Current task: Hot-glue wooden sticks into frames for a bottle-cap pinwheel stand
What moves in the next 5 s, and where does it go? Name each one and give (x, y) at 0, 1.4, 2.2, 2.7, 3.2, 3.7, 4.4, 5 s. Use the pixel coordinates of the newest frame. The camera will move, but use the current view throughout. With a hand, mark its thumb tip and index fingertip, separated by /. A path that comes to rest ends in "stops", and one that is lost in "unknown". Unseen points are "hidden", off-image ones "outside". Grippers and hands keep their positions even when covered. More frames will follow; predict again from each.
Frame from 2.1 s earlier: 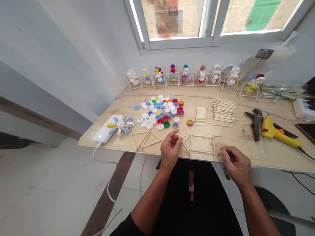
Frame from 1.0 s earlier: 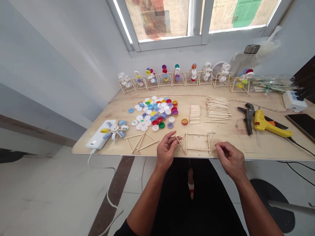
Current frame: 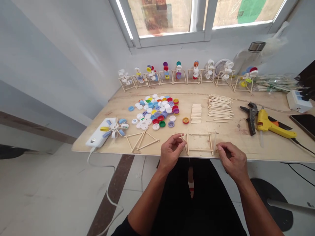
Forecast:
left hand: (186, 143)/(183, 135) (184, 143)/(181, 134) (184, 144)/(182, 140) (184, 144)/(182, 141) (184, 144)/(182, 141) (184, 144)/(182, 141) (185, 145)/(184, 142) (185, 146)/(184, 144)
right hand: (219, 148)/(217, 150) (221, 147)/(219, 148) (212, 145)/(215, 151) (213, 146)/(219, 154) (212, 146)/(216, 154) (210, 147)/(213, 153) (211, 148)/(212, 152) (212, 149)/(212, 151)

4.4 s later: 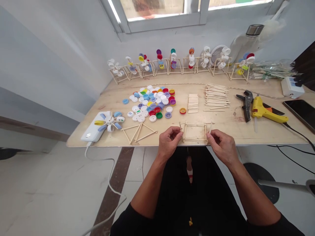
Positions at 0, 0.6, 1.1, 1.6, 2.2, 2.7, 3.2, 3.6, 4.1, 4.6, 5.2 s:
yellow hot glue gun: (264, 111) (264, 111) (264, 111) (264, 111) (264, 111) (264, 111) (264, 111) (261, 110) hidden hidden (198, 137)
triangular wooden stick frame: (183, 132) (183, 131) (183, 132) (183, 132) (183, 132) (184, 131) (184, 130) (184, 131) (184, 131) (183, 131) (176, 130)
wooden stick triangle with two crossbars: (203, 133) (204, 133) (203, 134) (204, 133) (203, 133) (212, 133) (214, 129) stops
left hand: (183, 134)/(181, 131) (183, 134)/(182, 133) (184, 134)/(182, 134) (184, 134)/(182, 134) (184, 134)/(182, 134) (184, 134)/(181, 134) (183, 134)/(181, 134) (184, 134)/(182, 134) (183, 134)/(182, 134) (182, 133)/(181, 134) (176, 133)/(176, 135)
right hand: (208, 136)/(209, 139) (209, 136)/(209, 138) (208, 136)/(208, 140) (209, 136)/(208, 139) (208, 136)/(209, 139) (218, 135)/(219, 140) (261, 123)/(260, 119) (263, 117)/(265, 110) unknown

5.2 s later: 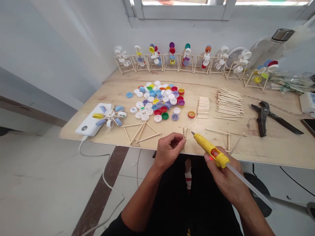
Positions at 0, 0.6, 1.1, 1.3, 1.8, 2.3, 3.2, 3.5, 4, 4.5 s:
yellow hot glue gun: (212, 151) (202, 146) (201, 144) (201, 144) (200, 143) (203, 144) (202, 142) stops
right hand: (207, 156)/(210, 160) (199, 151)/(202, 153) (198, 149)/(202, 153) stops

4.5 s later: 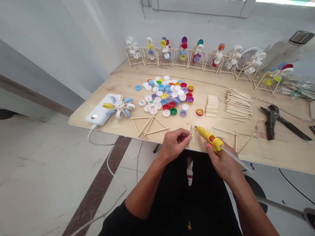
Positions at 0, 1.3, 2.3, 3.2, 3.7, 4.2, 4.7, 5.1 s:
yellow hot glue gun: (211, 138) (215, 155) (213, 156) (213, 155) (212, 155) (213, 156) (212, 154) (218, 150)
right hand: (207, 145)/(209, 148) (209, 162)/(207, 158) (209, 163)/(208, 162) (209, 162)/(209, 162) (209, 163)/(209, 163) (210, 163)/(209, 162) (209, 161)/(209, 162) (213, 155)/(212, 154)

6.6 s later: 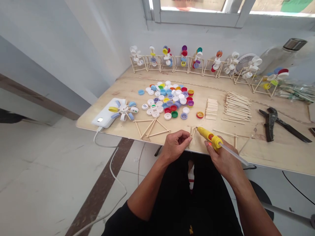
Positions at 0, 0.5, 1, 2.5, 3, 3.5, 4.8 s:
yellow hot glue gun: (210, 137) (211, 138) (211, 138) (227, 134) (241, 136) outside (291, 140)
right hand: (208, 143)/(210, 145) (207, 144)/(210, 147) (207, 144)/(210, 147) (217, 139)/(220, 142) (232, 142)/(232, 138) (301, 143)/(312, 139) (239, 149)/(241, 155)

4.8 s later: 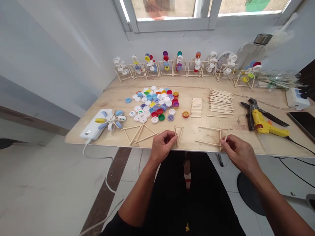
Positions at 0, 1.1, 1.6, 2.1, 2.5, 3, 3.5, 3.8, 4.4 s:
triangular wooden stick frame: (178, 136) (185, 136) (186, 136) (185, 136) (185, 137) stops
wooden stick triangle with two crossbars: (218, 138) (207, 138) (206, 137) (205, 137) (205, 139) stops
left hand: (177, 138)/(176, 139) (185, 139)/(184, 140) (186, 139)/(184, 140) (186, 139)/(184, 140) (185, 140)/(183, 140) (185, 141)/(184, 138) (182, 144)/(182, 141) (182, 146)/(183, 144) (185, 147)/(185, 146)
right hand: (222, 141)/(225, 147) (211, 139)/(218, 148) (210, 139)/(216, 148) (208, 140)/(215, 148) (211, 142)/(212, 146) (212, 149)/(211, 145) stops

